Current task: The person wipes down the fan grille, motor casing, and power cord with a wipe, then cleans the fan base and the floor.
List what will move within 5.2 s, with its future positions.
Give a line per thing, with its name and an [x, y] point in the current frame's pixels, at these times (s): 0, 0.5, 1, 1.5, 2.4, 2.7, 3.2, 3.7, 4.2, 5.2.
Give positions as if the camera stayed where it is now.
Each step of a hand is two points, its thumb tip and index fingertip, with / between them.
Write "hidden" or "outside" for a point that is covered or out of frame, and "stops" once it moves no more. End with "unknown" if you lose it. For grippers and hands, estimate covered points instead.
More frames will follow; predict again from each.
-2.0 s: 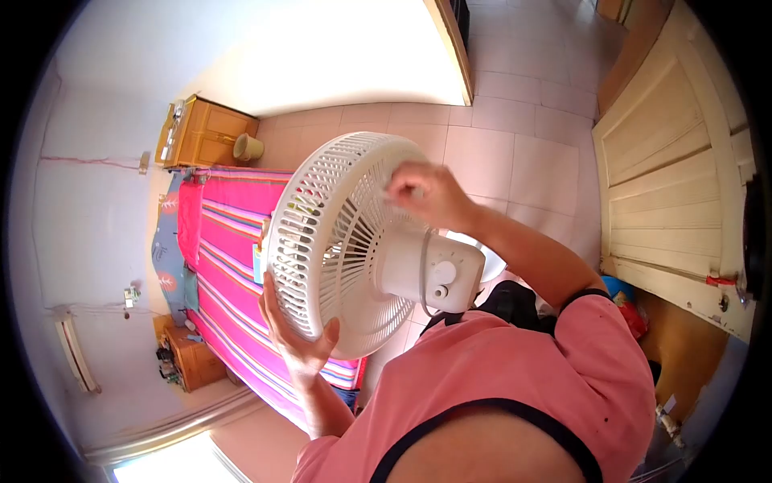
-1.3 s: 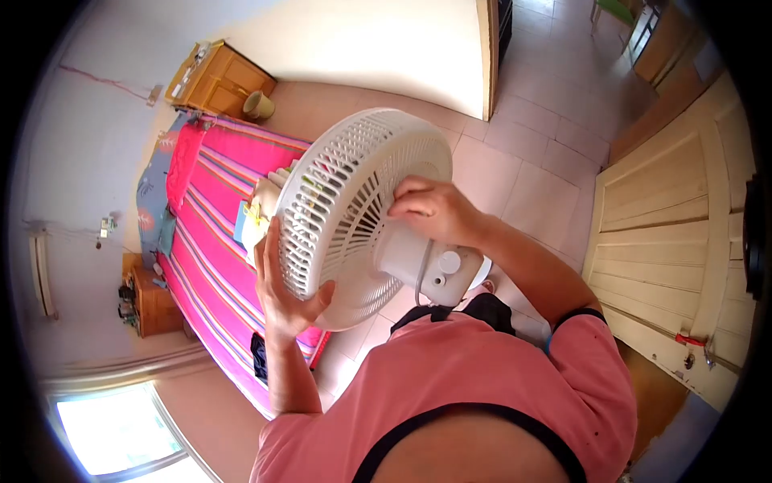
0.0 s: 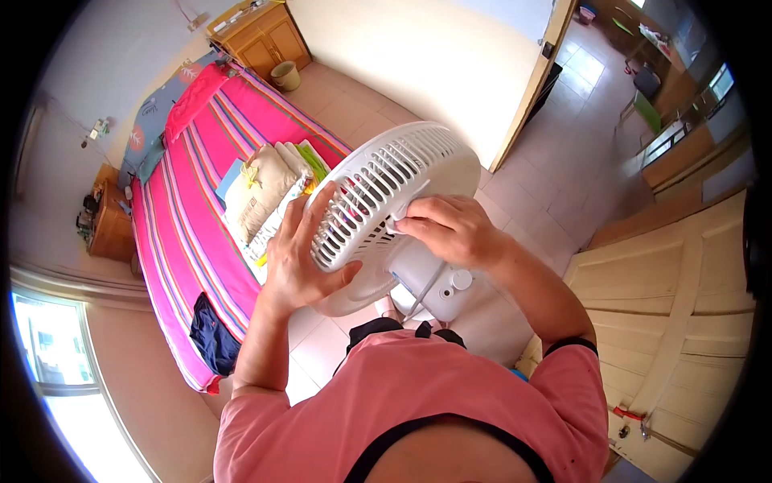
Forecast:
white pedestal fan: [388, 215] [368, 227] [373, 228] [380, 243] [393, 243] [393, 228] [395, 237] [396, 241] [394, 248] [394, 252]
white wet wipe: [397, 220] [373, 240] [397, 253] hidden hidden [383, 276] [362, 292] [343, 308] [349, 295] [360, 308]
left hand: [350, 264]/[328, 184] [342, 270]/[304, 190] [316, 269]/[318, 206] [322, 258]/[331, 212] [310, 233]/[322, 201] [304, 231]/[322, 204] [298, 237]/[331, 217] [296, 242]/[332, 220] [301, 246]/[337, 220] [306, 248]/[339, 221]
right hand: [412, 231]/[405, 226] [396, 245]/[384, 240] [393, 251]/[390, 244] [396, 265]/[400, 257] [349, 296]/[352, 289] [372, 290]/[377, 279] [336, 312]/[340, 306] [334, 324]/[336, 317] [350, 302]/[355, 298] [350, 317]/[364, 300]

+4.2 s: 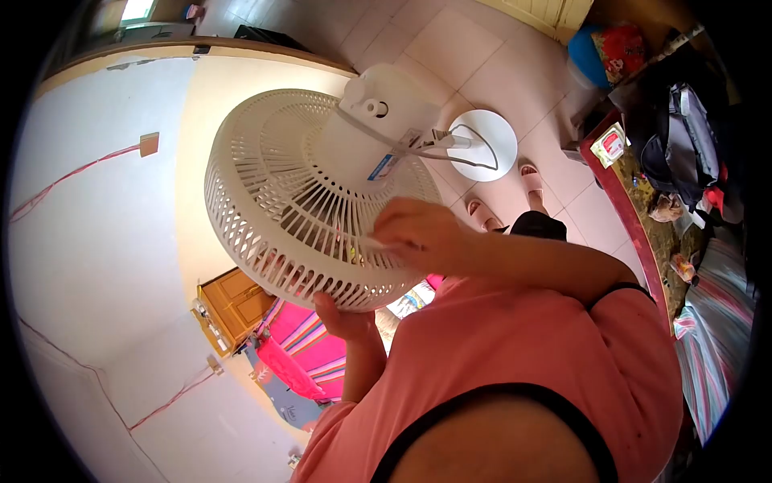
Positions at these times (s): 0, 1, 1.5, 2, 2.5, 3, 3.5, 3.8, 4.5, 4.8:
white pedestal fan: [332, 187] [335, 188] [336, 187] [342, 182] [341, 183] [345, 183] [350, 184] [347, 185] [348, 185] [357, 186]
white wet wipe: [376, 248] [406, 234] [420, 245] [411, 234] [431, 245] [435, 225] [416, 211] [431, 228] [401, 181] [407, 169]
left hand: [311, 298]/[300, 253] [311, 294]/[304, 250] [311, 295]/[303, 252] [303, 296]/[300, 254] [300, 300]/[298, 257] [295, 300]/[291, 258] [297, 298]/[291, 252] stops
right hand: [387, 247]/[382, 241] [414, 248]/[397, 227] [424, 250]/[407, 241] [411, 231]/[406, 226] [438, 250]/[428, 243] [436, 222]/[431, 219] [419, 206]/[418, 201] [431, 222]/[429, 218] [407, 182]/[402, 176] [419, 177]/[413, 167]

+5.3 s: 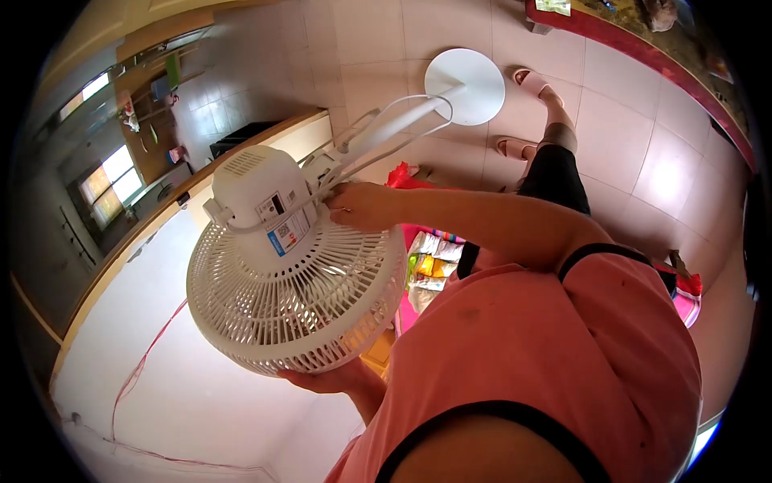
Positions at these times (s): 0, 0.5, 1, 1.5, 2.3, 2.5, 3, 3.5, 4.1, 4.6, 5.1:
white pedestal fan: [287, 257] [290, 257] [293, 256] [294, 253] [298, 253] [296, 253] [327, 257] [231, 265] [239, 240] [249, 238] [259, 232]
white wet wipe: [324, 208] [326, 212] [327, 217] [353, 211] [395, 201] [366, 212] [389, 147] [254, 90] [258, 155] [238, 150] [314, 207]
left hand: [276, 371]/[270, 331] [275, 373]/[268, 333] [279, 373]/[271, 333] [284, 374]/[276, 335] [284, 373]/[281, 336] [283, 377]/[278, 337] [380, 326]/[369, 313] [300, 248]/[268, 232] [205, 220]/[216, 239] [224, 193]/[220, 190] [219, 197]/[218, 192]
right hand: [338, 211]/[338, 212] [356, 219]/[349, 203] [339, 226]/[326, 217] [378, 215]/[369, 201] [411, 226]/[394, 211] [376, 217]/[367, 211] [394, 159]/[404, 148] [252, 87]/[248, 84] [259, 151]/[255, 153] [235, 151]/[245, 150] [315, 197]/[316, 201]

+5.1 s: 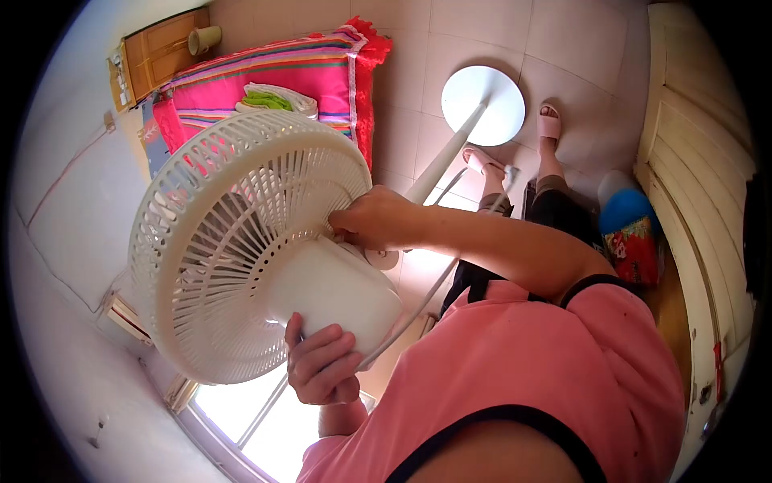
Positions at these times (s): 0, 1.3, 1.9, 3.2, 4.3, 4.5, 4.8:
white pedestal fan: [283, 260] [269, 262] [268, 264] [276, 263] [271, 267] stops
white wet wipe: [334, 232] [369, 179] [347, 193] [380, 202] [365, 219] [340, 229] [330, 222]
left hand: [346, 354]/[355, 360] [340, 347]/[352, 358] [340, 351]/[347, 356] stops
right hand: [348, 241]/[342, 229] [364, 185]/[369, 172] [348, 199]/[346, 185] [387, 209]/[380, 204] [365, 219]/[373, 213] [343, 226]/[352, 219] [336, 223]/[343, 212]

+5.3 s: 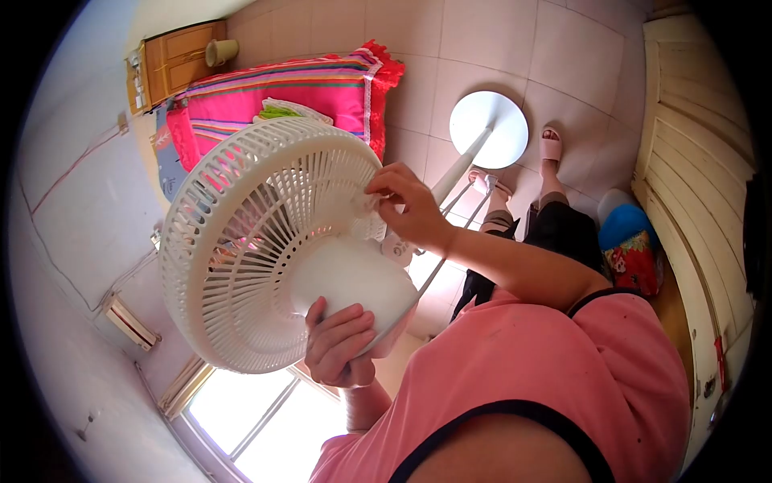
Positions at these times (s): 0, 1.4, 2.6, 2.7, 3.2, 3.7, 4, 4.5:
white pedestal fan: [299, 256] [264, 286] [241, 352] [239, 365] [246, 352] [225, 346] [243, 367] [251, 349]
white wet wipe: [372, 203] [363, 145] [147, 321] [149, 315] [181, 364] [229, 376] [166, 345] [200, 367]
left hand: [361, 335]/[365, 338] [361, 342]/[371, 338] [336, 349]/[326, 341] [293, 339]/[266, 329] [287, 362]/[233, 360] [279, 354]/[228, 354] [278, 365]/[224, 359] [294, 351]/[236, 347]
right hand: [378, 205]/[374, 188] [365, 150]/[351, 138] [175, 331]/[164, 334] [178, 325]/[159, 322] [215, 376]/[198, 373] [255, 387]/[243, 388] [195, 351]/[180, 348] [226, 377]/[211, 373]

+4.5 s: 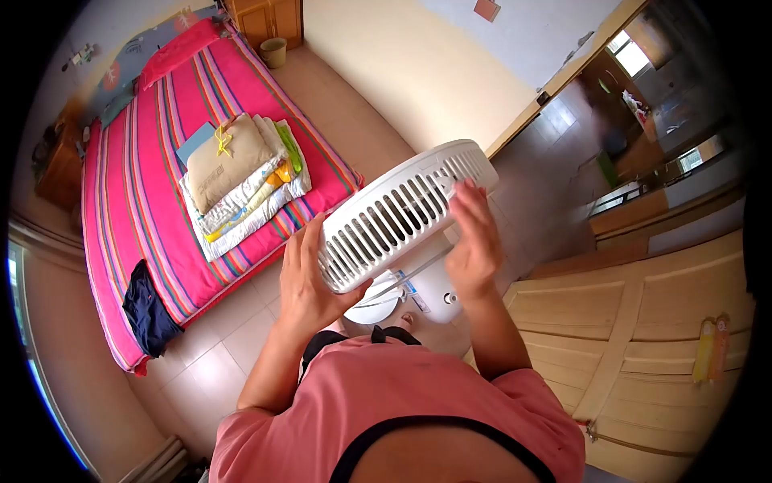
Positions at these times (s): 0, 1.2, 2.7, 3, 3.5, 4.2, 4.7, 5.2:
white pedestal fan: [404, 232] [385, 260] [372, 261] [383, 252] [383, 254] [375, 264] [390, 260] [446, 226]
white wet wipe: [460, 187] [367, 221] [316, 280] [286, 295] [284, 298] [281, 303] [316, 315] [397, 273]
left hand: [360, 281]/[318, 214] [353, 264]/[367, 232] [321, 298]/[312, 277] [309, 307]/[287, 284] [340, 287]/[338, 272] [275, 324]/[258, 300] [321, 319]/[319, 317] [382, 299]/[381, 293]
right hand: [463, 218]/[451, 199] [423, 166]/[414, 155] [443, 156]/[421, 151] [452, 154]/[428, 147] [450, 150]/[429, 144] [444, 159]/[421, 149] [445, 161]/[430, 149] [451, 297]/[441, 261]

